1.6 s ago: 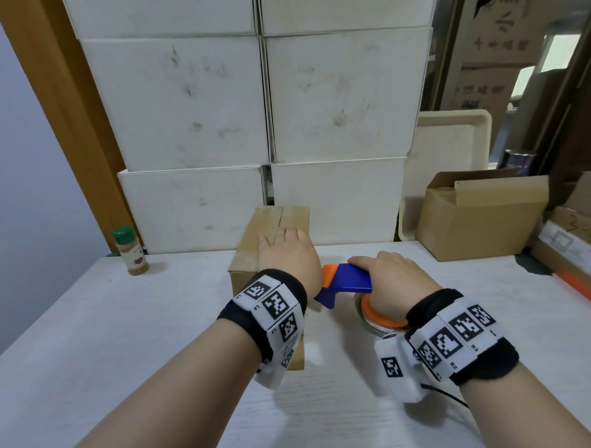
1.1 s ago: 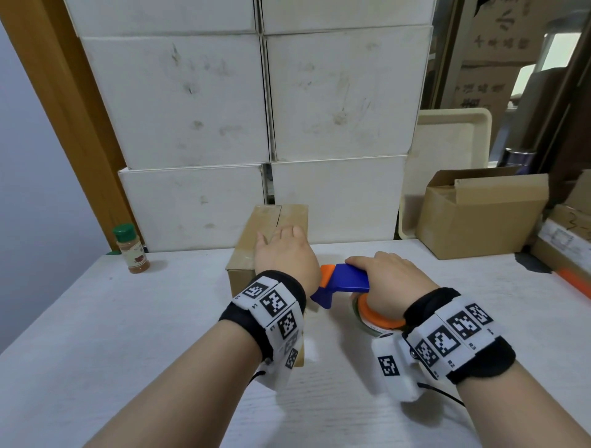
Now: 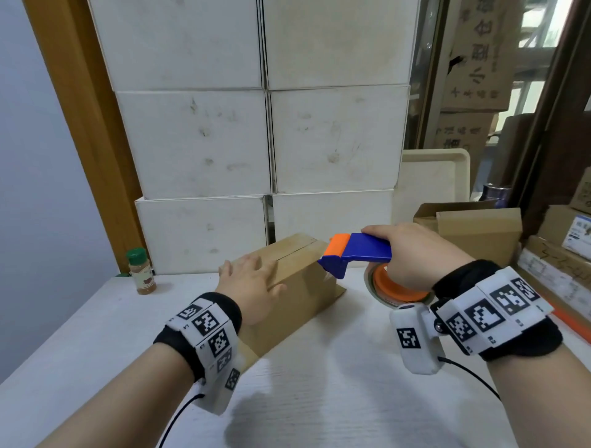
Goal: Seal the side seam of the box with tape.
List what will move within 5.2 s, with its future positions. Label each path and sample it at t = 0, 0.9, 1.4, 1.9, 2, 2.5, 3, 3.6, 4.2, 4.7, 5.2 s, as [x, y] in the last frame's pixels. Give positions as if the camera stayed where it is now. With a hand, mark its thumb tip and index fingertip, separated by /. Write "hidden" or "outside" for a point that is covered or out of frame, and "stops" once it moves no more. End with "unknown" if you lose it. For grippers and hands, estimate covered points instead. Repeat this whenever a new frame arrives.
small brown cardboard box: [286, 291] [301, 304] stops
blue and orange tape dispenser: [372, 260] [332, 253] [321, 236] [309, 238] [308, 237] [314, 231] [292, 227] [293, 233] [290, 235] [286, 234] [286, 231]
left hand: [284, 280]/[275, 260] [276, 262]/[287, 259] [290, 265]/[291, 261] [282, 263]/[287, 264] [279, 263]/[286, 265] [285, 264]/[281, 247] [280, 257]/[282, 251] [253, 256]/[265, 252] [250, 251]/[256, 252] [236, 255]/[236, 253] [226, 251]/[226, 256]
right hand: [382, 251]/[353, 226] [342, 244]/[316, 220] [328, 228]/[304, 201] [317, 228]/[293, 202] [319, 228]/[293, 202] [324, 227]/[297, 202] [312, 220]/[275, 202] [313, 225]/[274, 210] [310, 226]/[271, 209] [313, 228]/[274, 207] [309, 221]/[270, 202]

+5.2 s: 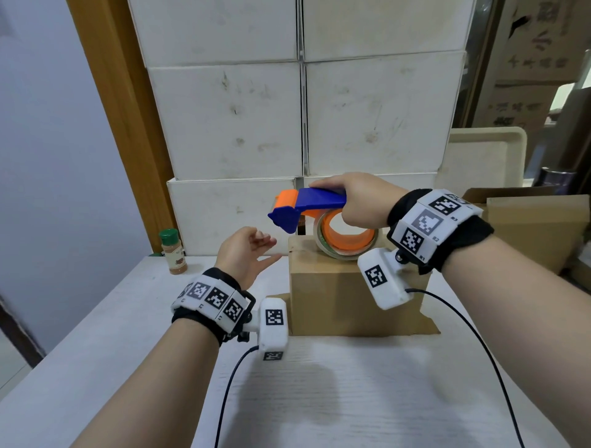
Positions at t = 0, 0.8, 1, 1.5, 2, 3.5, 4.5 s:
small brown cardboard box: [348, 289] [348, 289] [348, 289] [348, 289] [348, 289] [362, 292] [342, 280]
blue and orange tape dispenser: [322, 214] [346, 227] [346, 229] [343, 230] [343, 230] [341, 228] [344, 199]
left hand: [258, 234]/[258, 239] [286, 254]/[286, 265] [290, 262]/[294, 271] [295, 257]/[308, 277] [294, 261]/[300, 266] [336, 282]/[315, 245] [312, 278]/[306, 239]
right hand: [348, 203]/[306, 183] [364, 209]/[324, 202] [364, 212]/[326, 205] [359, 214]/[324, 206] [362, 214]/[324, 207] [364, 210]/[324, 208] [368, 182]/[329, 170]

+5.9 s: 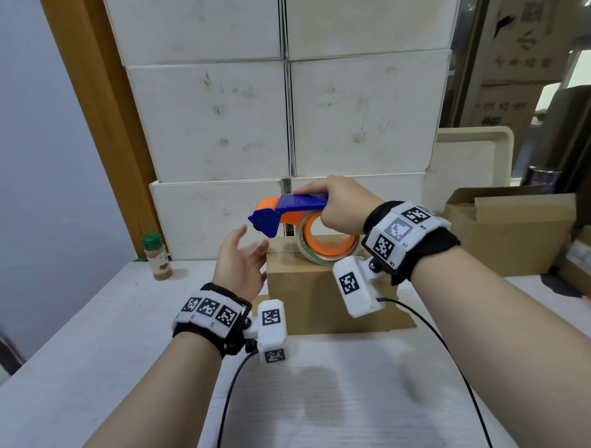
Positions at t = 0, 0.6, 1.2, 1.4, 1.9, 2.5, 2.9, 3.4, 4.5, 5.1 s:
blue and orange tape dispenser: [304, 218] [298, 222] [296, 223] [295, 223] [294, 224] [297, 224] [298, 224] [308, 225] [350, 224] [336, 224]
left hand: [249, 229]/[265, 242] [261, 244]/[270, 254] [263, 262]/[269, 254] [270, 252]/[280, 253] [267, 239]/[287, 253] [290, 254]/[290, 238] [303, 257]/[290, 232] [302, 255]/[293, 252] [294, 255]/[280, 232] [309, 251]/[299, 245]
right hand: [329, 211]/[291, 189] [319, 210]/[287, 196] [316, 211]/[283, 201] [315, 212]/[283, 200] [315, 212]/[284, 200] [316, 212]/[286, 201] [317, 210]/[289, 201] [327, 208]/[297, 204] [374, 203]/[332, 200] [359, 204]/[320, 201]

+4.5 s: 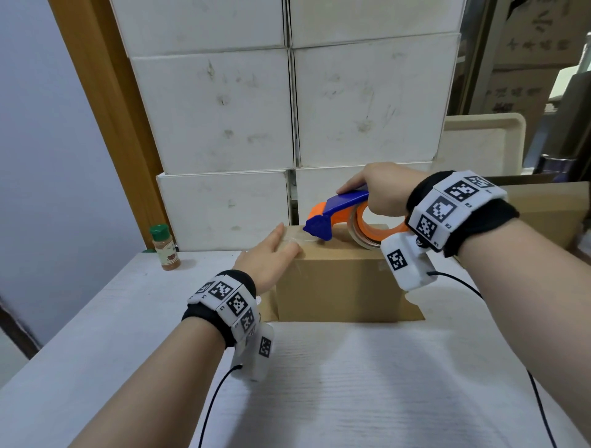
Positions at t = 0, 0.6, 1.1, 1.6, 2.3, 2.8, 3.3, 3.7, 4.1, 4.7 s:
small brown cardboard box: [340, 276] [330, 277] [324, 280] [321, 283] [317, 282] [303, 281] [303, 280] [284, 274] [285, 275] [274, 276]
blue and orange tape dispenser: [354, 213] [339, 214] [341, 212] [352, 215] [359, 219] [340, 220] [344, 220] [366, 223] [367, 223] [356, 228]
left hand: [298, 245]/[285, 222] [313, 240]/[303, 235] [311, 246]/[295, 221] [306, 250]/[294, 225] [300, 245]/[306, 231] [288, 223]/[292, 243] [287, 224]/[290, 231] [272, 230]/[272, 218] [272, 231]/[276, 217] [294, 232]/[286, 219]
right hand: [378, 192]/[336, 190] [363, 194]/[324, 191] [367, 191]/[326, 189] [382, 191]/[339, 195] [380, 197]/[344, 200] [354, 200]/[326, 202] [359, 202]/[332, 206] [383, 203]/[352, 206] [383, 202]/[350, 207] [376, 208]/[343, 211]

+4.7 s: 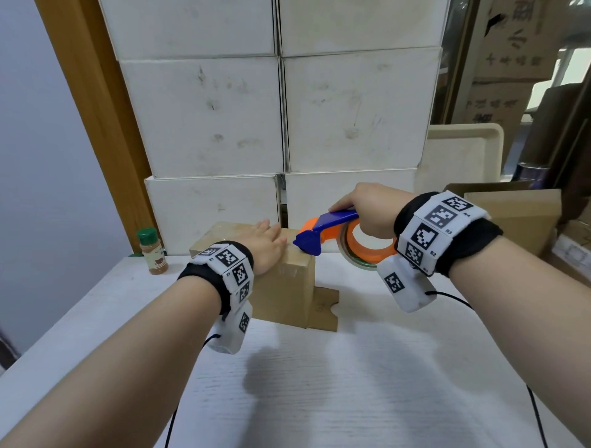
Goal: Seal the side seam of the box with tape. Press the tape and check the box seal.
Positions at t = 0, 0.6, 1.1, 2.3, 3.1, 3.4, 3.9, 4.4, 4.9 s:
small brown cardboard box: [263, 280] [264, 279] [243, 263] [231, 261] [230, 262] [232, 263] [234, 265] [229, 260] [291, 279]
blue and orange tape dispenser: [344, 232] [357, 238] [360, 239] [364, 274] [361, 279] [351, 280] stops
left hand: [283, 236]/[276, 223] [279, 238]/[275, 224] [298, 236]/[296, 241] [304, 234]/[299, 230] [307, 233]/[297, 230] [301, 238]/[298, 235] [300, 236]/[297, 233] [295, 231]/[293, 229] [258, 228]/[268, 221]
right hand: [363, 213]/[332, 215] [373, 217]/[344, 221] [382, 217]/[347, 221] [378, 284]/[382, 273] [365, 273]/[373, 264] [340, 232]/[340, 201] [308, 248]/[301, 233] [329, 241]/[312, 212] [288, 237]/[310, 232]

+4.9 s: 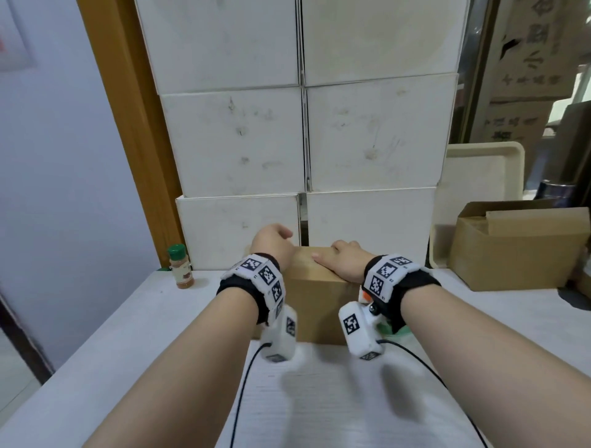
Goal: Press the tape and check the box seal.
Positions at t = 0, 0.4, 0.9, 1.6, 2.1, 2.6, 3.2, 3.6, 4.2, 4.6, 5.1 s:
left hand: [283, 245]/[292, 238] [296, 248]/[285, 253] [292, 256]/[288, 252] [292, 241]/[276, 265] [274, 247]/[263, 261] [303, 253]/[284, 252] [304, 262]/[286, 252] [289, 254]/[290, 251] [263, 247]/[267, 261] [252, 244]/[255, 255] [260, 250]/[272, 248]
right hand: [312, 254]/[331, 250] [325, 243]/[336, 254] [324, 248]/[321, 248] [347, 252]/[348, 255] [349, 250]/[349, 253] [302, 260]/[327, 248] [310, 261]/[337, 238] [334, 254]/[350, 233] [352, 249]/[352, 258] [343, 237]/[342, 260] [362, 243]/[358, 249]

